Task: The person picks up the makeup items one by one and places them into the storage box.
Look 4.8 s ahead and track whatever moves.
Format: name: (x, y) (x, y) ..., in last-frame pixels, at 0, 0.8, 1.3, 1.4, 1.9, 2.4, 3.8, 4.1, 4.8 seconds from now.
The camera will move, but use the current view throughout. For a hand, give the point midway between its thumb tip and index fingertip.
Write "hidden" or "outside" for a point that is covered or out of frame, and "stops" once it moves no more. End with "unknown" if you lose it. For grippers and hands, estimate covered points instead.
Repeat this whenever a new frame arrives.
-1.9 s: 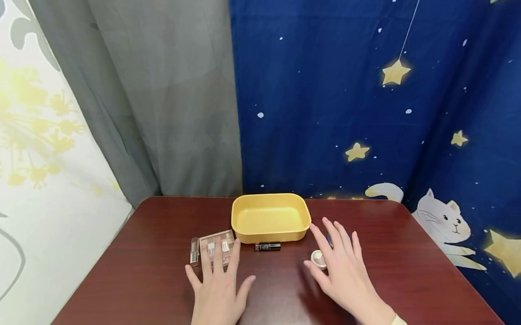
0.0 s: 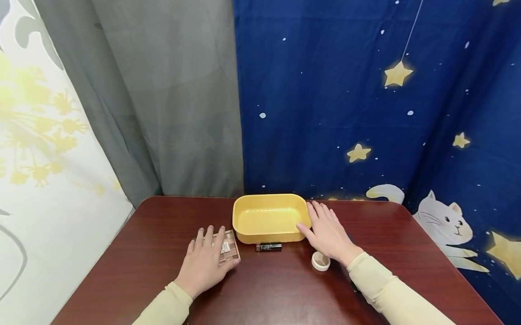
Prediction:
eyeshadow palette: (223, 247) (225, 247) (225, 248) (225, 248) (227, 245) (223, 241) (221, 230) (223, 222) (240, 212)
left hand: (226, 245) (226, 249) (225, 251) (226, 251) (226, 248) (221, 243) (220, 227) (222, 221) (241, 210)

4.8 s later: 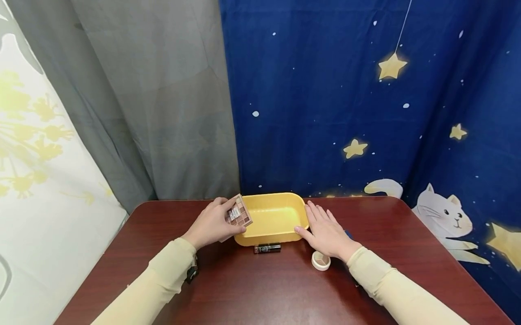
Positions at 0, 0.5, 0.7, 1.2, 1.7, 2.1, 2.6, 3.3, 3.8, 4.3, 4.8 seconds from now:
eyeshadow palette: (235, 214) (251, 209) (254, 209) (257, 213) (257, 216) (257, 218) (258, 221) stops
left hand: (237, 212) (252, 210) (256, 210) (259, 216) (258, 218) (259, 220) (258, 226) (258, 225) (260, 222) (258, 218) (244, 210)

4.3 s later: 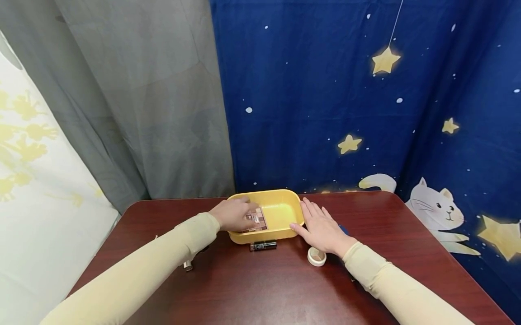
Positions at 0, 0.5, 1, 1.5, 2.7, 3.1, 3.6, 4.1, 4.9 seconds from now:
silver-brown lipstick tube: (188, 263) (188, 263) (188, 263) (188, 263) (187, 259) (192, 257) (198, 253) (203, 242) (216, 227)
left hand: (253, 215) (239, 208) (220, 216) (202, 237) (188, 257) (186, 258) (194, 258) (201, 247) (213, 231)

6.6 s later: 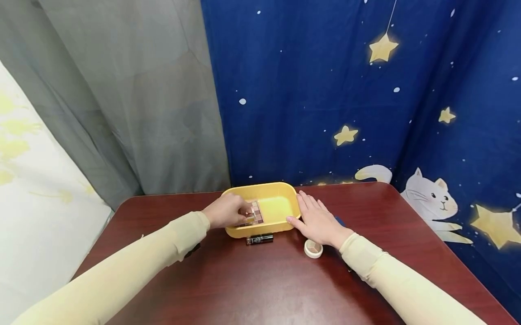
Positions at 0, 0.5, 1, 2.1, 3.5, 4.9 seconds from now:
left hand: (242, 220) (243, 225) (241, 226) (240, 207) (224, 208) (225, 211)

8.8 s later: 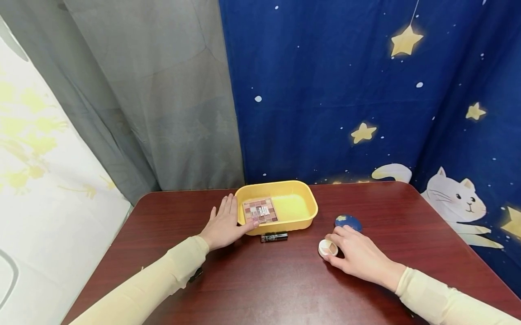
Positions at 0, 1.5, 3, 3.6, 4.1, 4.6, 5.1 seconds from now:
small round white makeup jar: (328, 248) (310, 207) (298, 202) stops
right hand: (321, 251) (300, 208) (294, 205) (293, 204) (294, 203) (292, 203) (290, 202)

